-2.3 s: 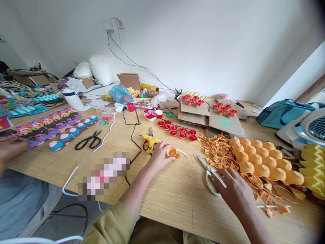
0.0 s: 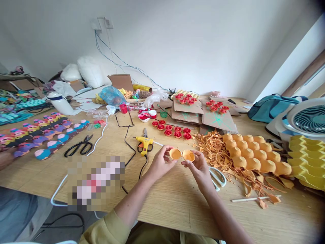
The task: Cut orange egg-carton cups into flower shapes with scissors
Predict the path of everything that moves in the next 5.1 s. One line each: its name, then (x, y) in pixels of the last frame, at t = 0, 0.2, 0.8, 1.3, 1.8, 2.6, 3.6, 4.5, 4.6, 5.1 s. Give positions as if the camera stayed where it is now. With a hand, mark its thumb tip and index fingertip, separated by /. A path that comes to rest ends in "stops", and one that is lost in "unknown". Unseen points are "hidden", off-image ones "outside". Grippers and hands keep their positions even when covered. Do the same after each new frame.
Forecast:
trimmed orange carton cup: (189, 156) (183, 160) (180, 157) (177, 154) (181, 159) (176, 154) (169, 151) stops
orange egg-carton tray: (252, 153) (252, 153) (252, 153) (252, 153) (252, 153) (252, 153) (255, 150) (205, 133) (204, 133) (207, 134)
left hand: (177, 161)/(175, 150) (176, 159)/(175, 147) (181, 163)/(181, 152) (180, 161)/(177, 148) (180, 166)/(181, 153) (179, 159)/(177, 150) (167, 151)/(169, 150) (201, 152)/(196, 142) (199, 151)/(193, 141) (193, 150)/(191, 142)
right hand: (185, 161)/(189, 154) (180, 165)/(184, 157) (182, 164)/(183, 155) (184, 161)/(184, 152) (180, 163)/(180, 153) (185, 161)/(184, 152) (239, 162)/(246, 154) (193, 164)/(197, 151) (194, 166)/(198, 152) (228, 153)/(217, 145)

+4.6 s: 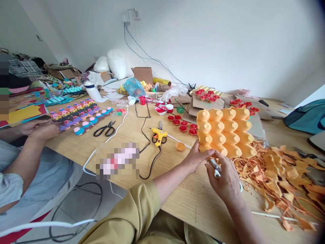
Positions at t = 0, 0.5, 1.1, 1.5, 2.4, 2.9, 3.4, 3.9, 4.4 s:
orange egg-carton tray: (225, 133) (228, 134) (235, 137) (234, 138) (235, 142) (232, 143) (238, 141) stops
left hand: (216, 151)/(210, 139) (210, 148)/(207, 140) (213, 151)/(212, 140) (217, 155)/(211, 142) (221, 161)/(216, 148) (223, 166)/(219, 152) (223, 161)/(219, 155) (224, 163)/(221, 155) (227, 168)/(224, 157)
right hand: (208, 165)/(215, 151) (251, 158)/(238, 148) (234, 160)/(223, 149) (230, 162)/(233, 149) (235, 158)/(241, 148) (238, 158)/(237, 149) (237, 158)/(240, 148) (243, 158)/(240, 148) (248, 158)/(244, 150)

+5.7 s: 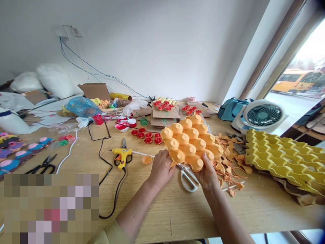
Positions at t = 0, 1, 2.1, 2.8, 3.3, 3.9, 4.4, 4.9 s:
white-handled scissors: (187, 176) (187, 176) (185, 172) (186, 166) (180, 151) (181, 155) (184, 155) (186, 155)
orange egg-carton tray: (190, 142) hidden (221, 154) stops
rough-edged orange carton cup: (172, 163) (168, 154) (162, 150) (163, 155) (163, 156) (170, 157) stops
left hand: (173, 164)/(175, 160) (163, 154)/(165, 152) (158, 154)/(159, 149) (161, 152)/(162, 154) (163, 153)/(164, 155) (170, 156)/(168, 156) (174, 161)/(169, 149) (170, 158)/(169, 149)

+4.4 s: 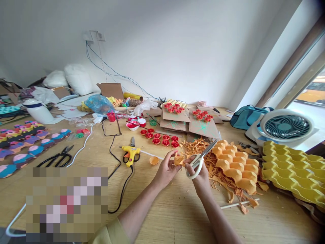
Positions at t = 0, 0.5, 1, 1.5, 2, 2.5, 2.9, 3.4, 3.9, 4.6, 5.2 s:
white-handled scissors: (199, 161) (200, 161) (186, 167) (184, 171) stops
rough-edged orange carton cup: (179, 159) (181, 160) (171, 151) (174, 154) (175, 155) (176, 156) (175, 155) (174, 153) (175, 156) (172, 152) (173, 155)
left hand: (183, 165)/(178, 152) (179, 162)/(178, 153) (172, 157)/(168, 145) (176, 161)/(172, 149) (176, 161)/(172, 151) (177, 162)/(173, 151) (178, 163)/(173, 152) (174, 159)/(170, 148) (176, 162)/(173, 151) (169, 155)/(170, 147) (171, 155)/(170, 151)
right hand: (186, 164)/(190, 161) (187, 164)/(191, 161) (181, 172)/(185, 174) (180, 175)/(182, 175) (180, 173)/(185, 178) stops

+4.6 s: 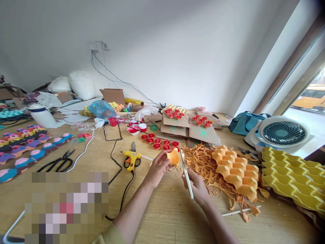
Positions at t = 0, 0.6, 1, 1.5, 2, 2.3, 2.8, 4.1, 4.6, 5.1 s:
rough-edged orange carton cup: (173, 157) (175, 160) (176, 163) (174, 162) (174, 164) (173, 163) (176, 159) (175, 158) (176, 162) (174, 161)
left hand: (171, 160)/(171, 152) (172, 160)/(171, 156) (175, 162)/(174, 159) (171, 159)/(172, 157) (173, 161)/(173, 161) (171, 159)/(171, 159) (177, 166)/(175, 156) (174, 163)/(173, 155) (176, 167)/(176, 158) (173, 163)/(173, 158)

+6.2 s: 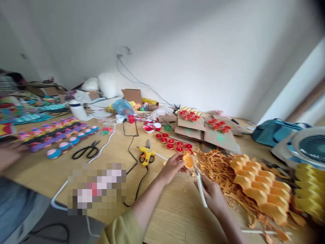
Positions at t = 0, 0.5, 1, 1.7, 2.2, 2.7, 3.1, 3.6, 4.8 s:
rough-edged orange carton cup: (188, 161) (190, 165) (187, 161) (186, 161) (188, 164) (189, 167) stops
left hand: (187, 163)/(187, 158) (191, 173)/(189, 162) (186, 163)/(187, 157) (183, 159)/(184, 158) (185, 161)/(187, 161) (187, 163)/(189, 162) (188, 164)/(189, 162) (192, 172)/(191, 164) (190, 169)/(190, 164)

